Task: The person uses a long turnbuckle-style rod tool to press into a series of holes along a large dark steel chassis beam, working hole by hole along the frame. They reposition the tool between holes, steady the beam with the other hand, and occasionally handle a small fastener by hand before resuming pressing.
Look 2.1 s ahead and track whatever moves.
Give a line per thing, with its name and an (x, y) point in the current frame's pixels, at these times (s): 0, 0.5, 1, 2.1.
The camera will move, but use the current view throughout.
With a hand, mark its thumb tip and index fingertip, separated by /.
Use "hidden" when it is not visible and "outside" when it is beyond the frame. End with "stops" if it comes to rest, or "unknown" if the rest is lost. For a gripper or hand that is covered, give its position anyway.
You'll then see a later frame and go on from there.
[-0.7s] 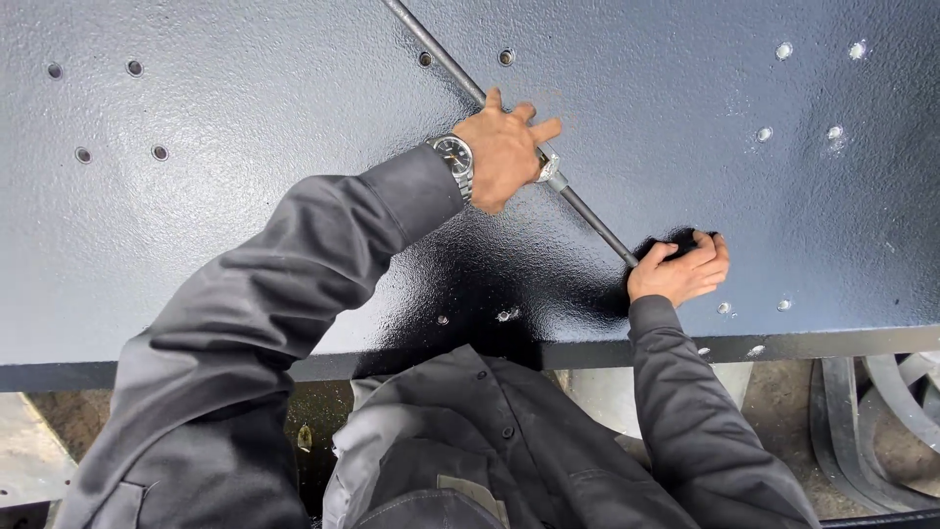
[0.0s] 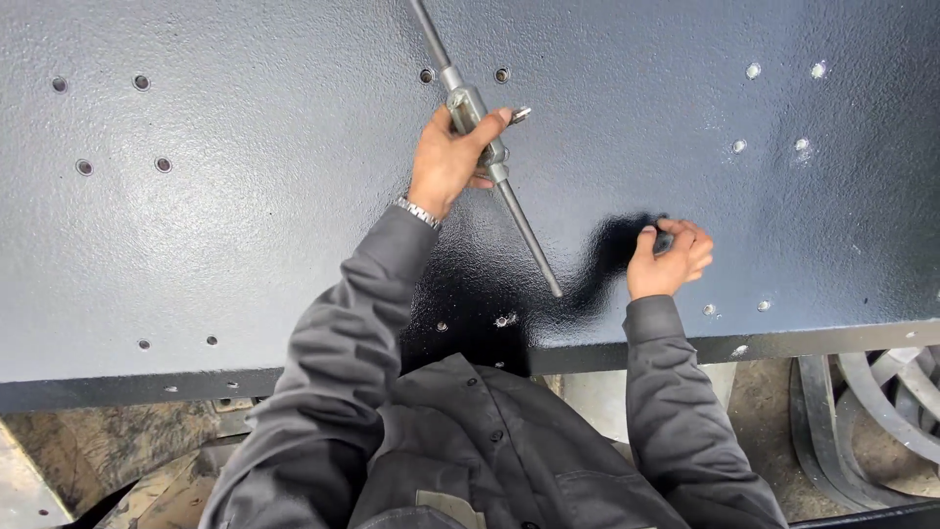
long steel tap wrench: (476, 125) (552, 183) (541, 160) (539, 137)
left hand: (511, 125)/(485, 130) (509, 237)/(528, 210) (412, 277)/(402, 246) (421, 270)/(410, 244)
right hand: (650, 231)/(668, 221) (512, 206)/(511, 159) (553, 162)/(519, 129) (549, 149)/(537, 129)

